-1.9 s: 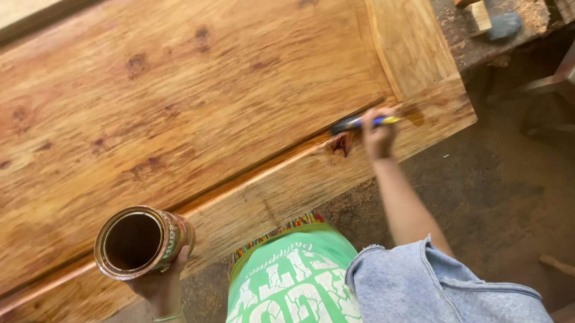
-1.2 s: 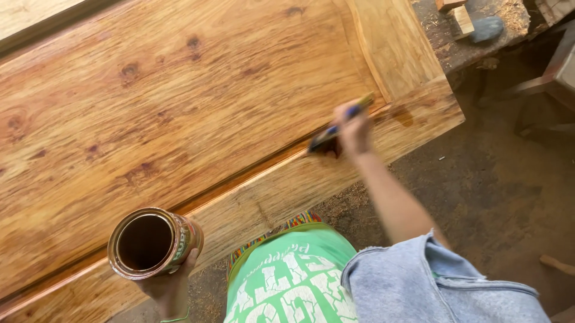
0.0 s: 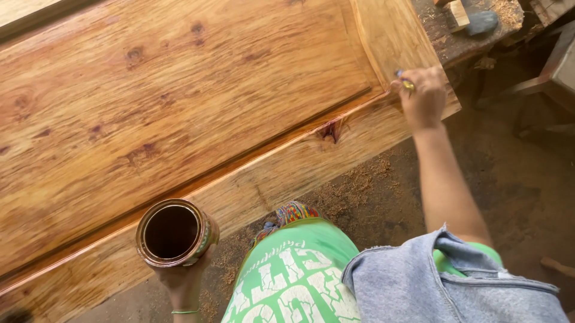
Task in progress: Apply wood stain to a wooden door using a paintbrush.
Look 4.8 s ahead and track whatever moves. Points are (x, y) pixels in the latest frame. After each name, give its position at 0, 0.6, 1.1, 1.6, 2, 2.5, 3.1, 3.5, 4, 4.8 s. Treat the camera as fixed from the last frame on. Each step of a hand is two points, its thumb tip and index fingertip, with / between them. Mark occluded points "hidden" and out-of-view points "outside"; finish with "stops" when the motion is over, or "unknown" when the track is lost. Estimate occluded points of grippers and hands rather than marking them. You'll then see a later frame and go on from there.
open can of wood stain: (175, 234) (173, 255) (199, 255) (268, 232) (308, 210) (311, 207) (314, 197) (306, 197) (266, 232) (243, 257)
paintbrush with blue and yellow handle: (403, 81) (295, 174) (325, 151) (427, 144) (360, 209) (353, 202) (354, 202) (396, 148) (494, 109) (436, 127)
left hand: (213, 254)/(158, 230) (149, 275)/(164, 246) (222, 274)/(184, 257) (290, 246)/(248, 230) (319, 226)/(283, 207) (319, 224)/(286, 203) (321, 217)/(291, 195) (324, 215)/(279, 197) (298, 238)/(245, 235) (279, 258)/(225, 265)
right hand: (395, 77)/(398, 83) (298, 172)/(297, 171) (315, 155)/(319, 158) (422, 138)/(424, 139) (354, 211)/(354, 205) (347, 204)/(346, 201) (351, 204)/(351, 203) (409, 136)/(409, 139) (484, 105)/(486, 107) (432, 122)/(432, 123)

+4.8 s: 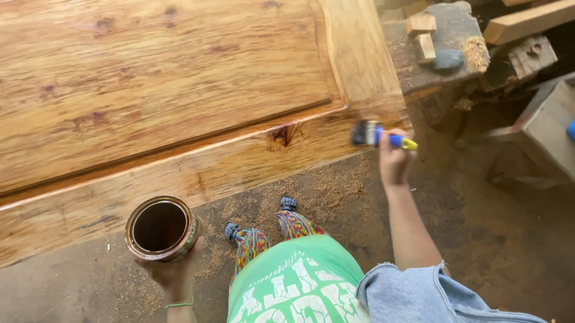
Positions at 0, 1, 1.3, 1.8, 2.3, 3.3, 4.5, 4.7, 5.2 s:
open can of wood stain: (163, 229) (2, 302) outside outside outside outside outside outside outside
paintbrush with blue and yellow handle: (383, 137) (270, 149) (130, 224) (238, 194) (10, 236) outside outside outside (117, 240)
left hand: (203, 237)/(141, 232) (52, 307)/outside (30, 316)/outside outside outside outside outside outside outside
right hand: (380, 132)/(380, 133) (262, 145)/(263, 147) (129, 227)/(124, 230) (238, 187)/(240, 190) (16, 239)/(13, 233) outside outside outside (117, 233)/(120, 233)

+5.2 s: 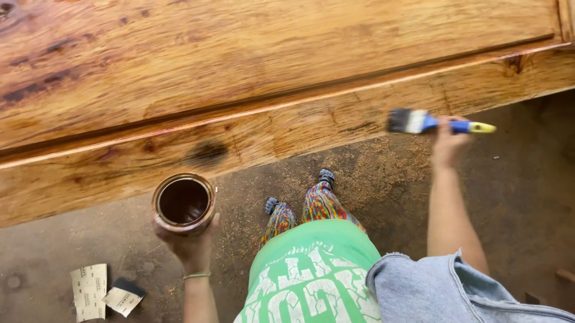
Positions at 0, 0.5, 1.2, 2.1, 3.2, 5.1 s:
open can of wood stain: (184, 204) (180, 208) (157, 224) (189, 199) (358, 136) outside
paintbrush with blue and yellow handle: (435, 124) (258, 172) (301, 96) (408, 130) (427, 113) outside
left hand: (220, 210)/(158, 205) (217, 212)/(153, 213) (199, 227)/(130, 230) (227, 210)/(165, 202) (378, 157)/(344, 134) outside/(567, 37)
right hand: (442, 115)/(443, 116) (260, 173)/(259, 171) (294, 93)/(293, 99) (406, 135)/(406, 139) (425, 117)/(428, 112) outside

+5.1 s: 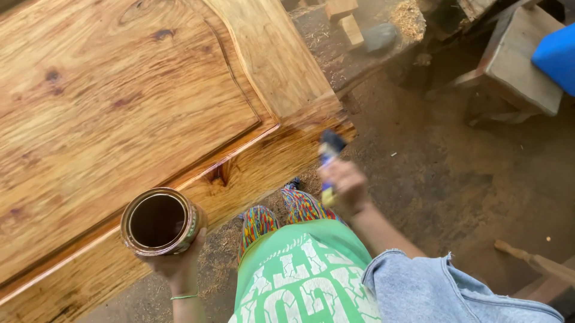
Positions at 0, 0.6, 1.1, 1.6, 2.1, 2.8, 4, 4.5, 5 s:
open can of wood stain: (162, 223) (185, 216) (222, 197) (222, 195) (240, 171) (257, 157) (283, 179) (294, 177) (293, 166)
paintbrush with blue and yellow handle: (329, 166) (334, 124) (247, 192) (229, 194) (253, 171) (322, 120) (314, 76) outside (296, 65)
left hand: (145, 241)/(149, 209) (218, 228)/(155, 217) (240, 217)/(189, 196) (238, 216)/(188, 192) (247, 197)/(205, 164) (265, 187)/(222, 151) (319, 166)/(273, 197) (325, 159)/(283, 190) (321, 145)/(284, 175)
right hand: (324, 172)/(326, 175) (330, 122)/(332, 122) (239, 195)/(243, 188) (222, 200)/(224, 194) (249, 171)/(252, 167) (333, 109)/(338, 110) (317, 80)/(315, 76) outside (296, 66)/(300, 63)

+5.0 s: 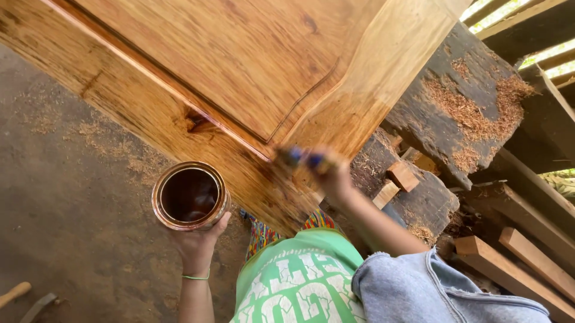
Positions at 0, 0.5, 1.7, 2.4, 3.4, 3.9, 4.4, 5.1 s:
open can of wood stain: (190, 196) (190, 201) (182, 211) (210, 180) (233, 158) (261, 148) (288, 137) (300, 115)
paintbrush with blue and yellow handle: (304, 158) (308, 183) (326, 155) (353, 71) (314, 95) (337, 75) (296, 128) (343, 103)
left hand: (227, 216)/(176, 191) (234, 218)/(176, 196) (223, 227)/(169, 200) (244, 201)/(197, 175) (270, 172)/(207, 162) (284, 166)/(232, 145) (306, 157)/(262, 132) (316, 138)/(273, 108)
right hand: (304, 159)/(306, 162) (306, 187)/(306, 184) (320, 155)/(323, 155) (346, 76)/(347, 80) (320, 99)/(307, 94) (329, 77)/(331, 61) (297, 132)/(301, 122) (343, 104)/(343, 92)

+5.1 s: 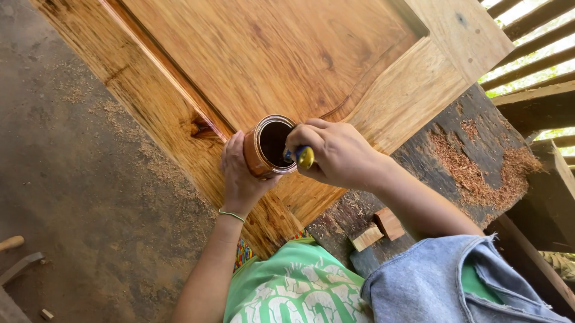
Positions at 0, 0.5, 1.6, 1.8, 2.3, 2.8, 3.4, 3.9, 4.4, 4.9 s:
open can of wood stain: (270, 147) (268, 140) (240, 132) (241, 133) (240, 136) (227, 145) (223, 145) (214, 150) (209, 146) (208, 147)
paintbrush with blue and yellow handle: (296, 155) (390, 108) (430, 47) (410, 62) (397, 57) (404, 24) (393, 87) (310, 113) (314, 85) outside
left hand: (282, 173)/(243, 133) (283, 166)/(239, 128) (264, 159)/(213, 120) (265, 160)/(215, 121) (263, 162)/(213, 125) (254, 170)/(201, 136) (250, 169)/(198, 137) (246, 174)/(195, 143) (241, 170)/(191, 139) (239, 168)/(191, 139)
right hand: (298, 156)/(298, 145) (394, 104)/(403, 98) (432, 46)/(442, 42) (415, 57)/(418, 56) (398, 56)/(401, 54) (406, 2)/outside (387, 86)/(397, 83) (310, 98)/(320, 97) (314, 82)/(321, 74) outside

